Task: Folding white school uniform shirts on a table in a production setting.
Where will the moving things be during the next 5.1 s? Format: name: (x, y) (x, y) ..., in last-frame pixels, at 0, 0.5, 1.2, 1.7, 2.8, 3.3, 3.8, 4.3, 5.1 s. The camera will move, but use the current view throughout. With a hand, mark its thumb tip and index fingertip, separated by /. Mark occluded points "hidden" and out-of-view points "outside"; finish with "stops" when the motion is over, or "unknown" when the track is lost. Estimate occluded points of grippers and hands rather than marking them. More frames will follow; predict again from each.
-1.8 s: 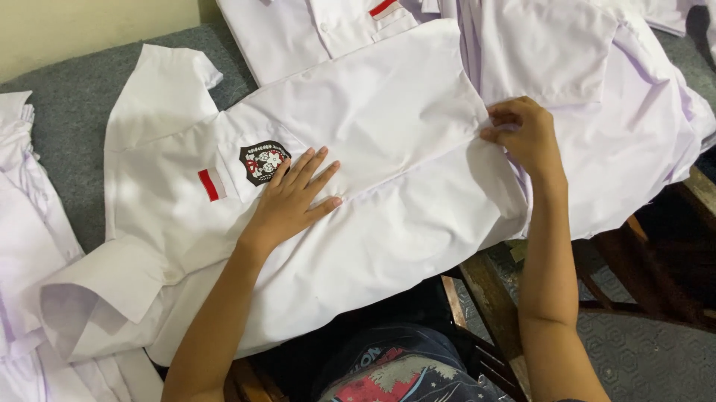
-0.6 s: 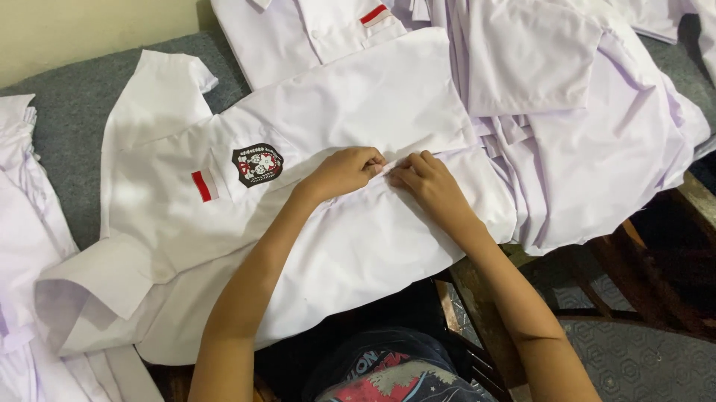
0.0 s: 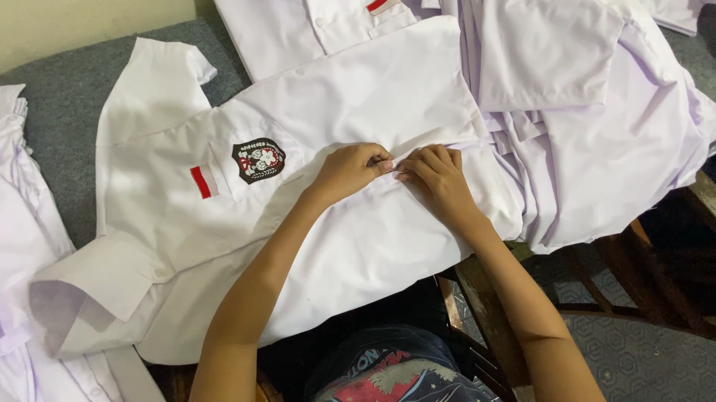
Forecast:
right hand: (396, 175)/(402, 171) (399, 173)/(404, 169) (399, 173)/(404, 167) (400, 174)/(405, 171) (397, 171)/(403, 169) (400, 171)/(405, 172) (396, 172)/(396, 158) (396, 173)/(399, 169) (391, 173)/(395, 167)

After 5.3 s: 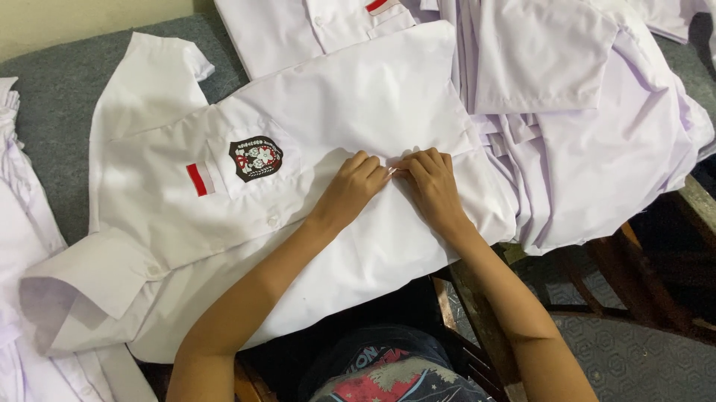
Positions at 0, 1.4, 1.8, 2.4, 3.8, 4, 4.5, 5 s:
left hand: (387, 177)/(380, 180) (387, 175)/(378, 173) (388, 176)/(382, 174) (389, 173)/(383, 169) (385, 185)/(387, 149) (359, 201)/(361, 166) (183, 280)/(164, 249) (188, 277)/(174, 246)
right hand: (392, 174)/(397, 170) (399, 173)/(394, 175) (399, 171)/(393, 172) (401, 169)/(395, 170) (401, 200)/(391, 168) (449, 166)/(448, 133) (449, 158)/(453, 124) (299, 311)/(301, 302)

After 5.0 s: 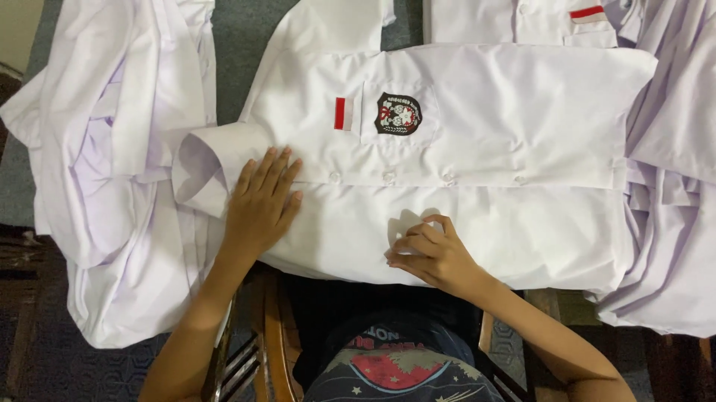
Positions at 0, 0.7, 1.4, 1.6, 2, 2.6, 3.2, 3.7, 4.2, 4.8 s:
white school uniform shirt with pocket badge: (420, 171) (418, 173) (418, 170) (418, 176) (418, 173) (415, 192) (363, 214) (374, 183) (394, 189) (379, 204)
left hand: (301, 193)/(301, 161) (300, 192)/(301, 161) (296, 191)/(300, 166) (271, 211)/(278, 190) (259, 252)/(239, 242) (251, 224)/(248, 211) (191, 121)/(174, 110) (277, 36)/(272, 12) (303, 169)/(283, 192) (297, 293)/(275, 318)
right hand: (388, 266)/(390, 260) (353, 278)/(347, 243) (374, 298)/(359, 283) (383, 236)/(374, 229) (384, 90)/(405, 46) (405, 200)/(405, 138) (403, 196)/(403, 129) (395, 309)/(419, 239) (496, 201)/(476, 196) (471, 272)/(460, 277)

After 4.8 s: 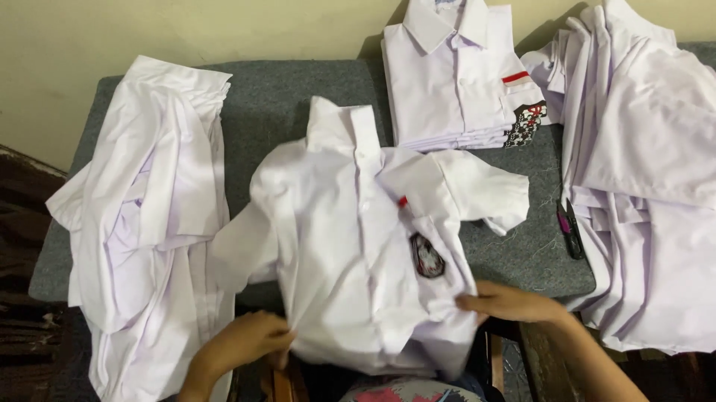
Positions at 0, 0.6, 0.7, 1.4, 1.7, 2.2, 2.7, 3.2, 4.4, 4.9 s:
white school uniform shirt with pocket badge: (367, 248) (373, 253) (375, 250) (397, 262) (398, 266) (393, 240) (391, 235) (391, 233) (388, 223) (389, 224)
left hand: (298, 337)/(279, 363) (270, 209)/(254, 193) (279, 209)/(260, 200) (265, 199)/(249, 224) (352, 166)/(336, 176) (356, 96)/(344, 82) (364, 91)/(356, 90) (369, 79)/(365, 83) (348, 72)/(339, 91) (343, 121)/(367, 94)
right hand: (459, 303)/(452, 310) (505, 191)/(502, 185) (521, 187)/(538, 176) (577, 192)/(639, 170) (410, 153)/(420, 172) (395, 110)/(404, 92) (400, 108)/(398, 103) (403, 105)/(390, 110) (406, 97)/(396, 101) (403, 102)/(406, 114)

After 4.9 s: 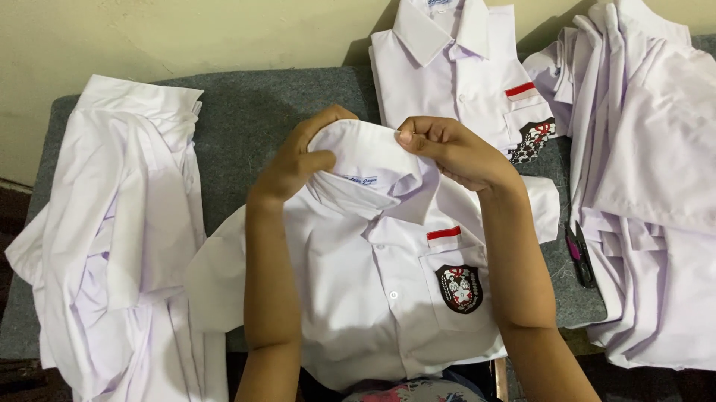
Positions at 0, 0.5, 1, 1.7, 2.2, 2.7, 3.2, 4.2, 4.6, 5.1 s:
left hand: (332, 166)/(358, 132) (353, 146)/(355, 154) (368, 148)/(365, 167) (368, 195)/(352, 201) (374, 173)/(367, 184) (350, 192)/(336, 180) (353, 184)/(379, 164) (359, 149)/(377, 164) (370, 141)/(375, 156) (378, 167)/(383, 168)
right hand: (400, 136)/(403, 149) (399, 126)/(389, 158) (407, 160)/(395, 159) (407, 155)/(413, 165) (390, 172)/(406, 171) (400, 148)/(405, 155) (438, 122)/(439, 138) (417, 140)/(402, 142) (409, 131)/(398, 124) (399, 160)/(393, 147)

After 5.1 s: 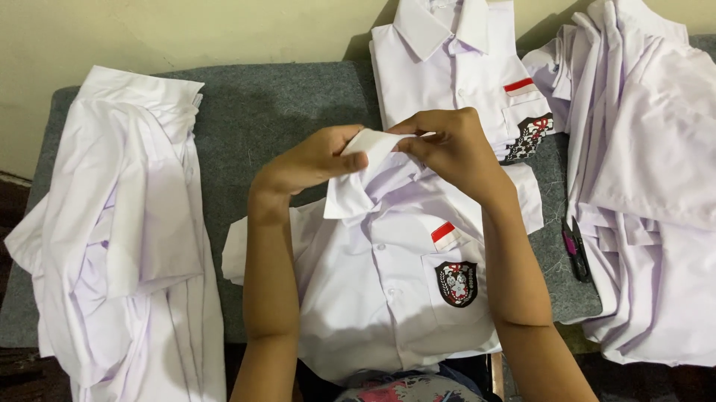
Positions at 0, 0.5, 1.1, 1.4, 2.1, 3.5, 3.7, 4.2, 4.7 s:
left hand: (376, 153)/(381, 157) (355, 152)/(359, 106) (340, 142)/(351, 144) (338, 159)/(338, 147) (324, 198)/(318, 169) (308, 171)/(295, 189) (306, 161)/(296, 181) (303, 159)/(291, 179) (344, 156)/(354, 138)
right hand: (396, 147)/(391, 135) (368, 153)/(367, 139) (345, 209)/(363, 191) (351, 199)/(361, 190) (356, 203)/(367, 200) (382, 182)/(374, 173) (387, 170)/(381, 161) (399, 160)/(387, 151) (385, 173)/(378, 165)

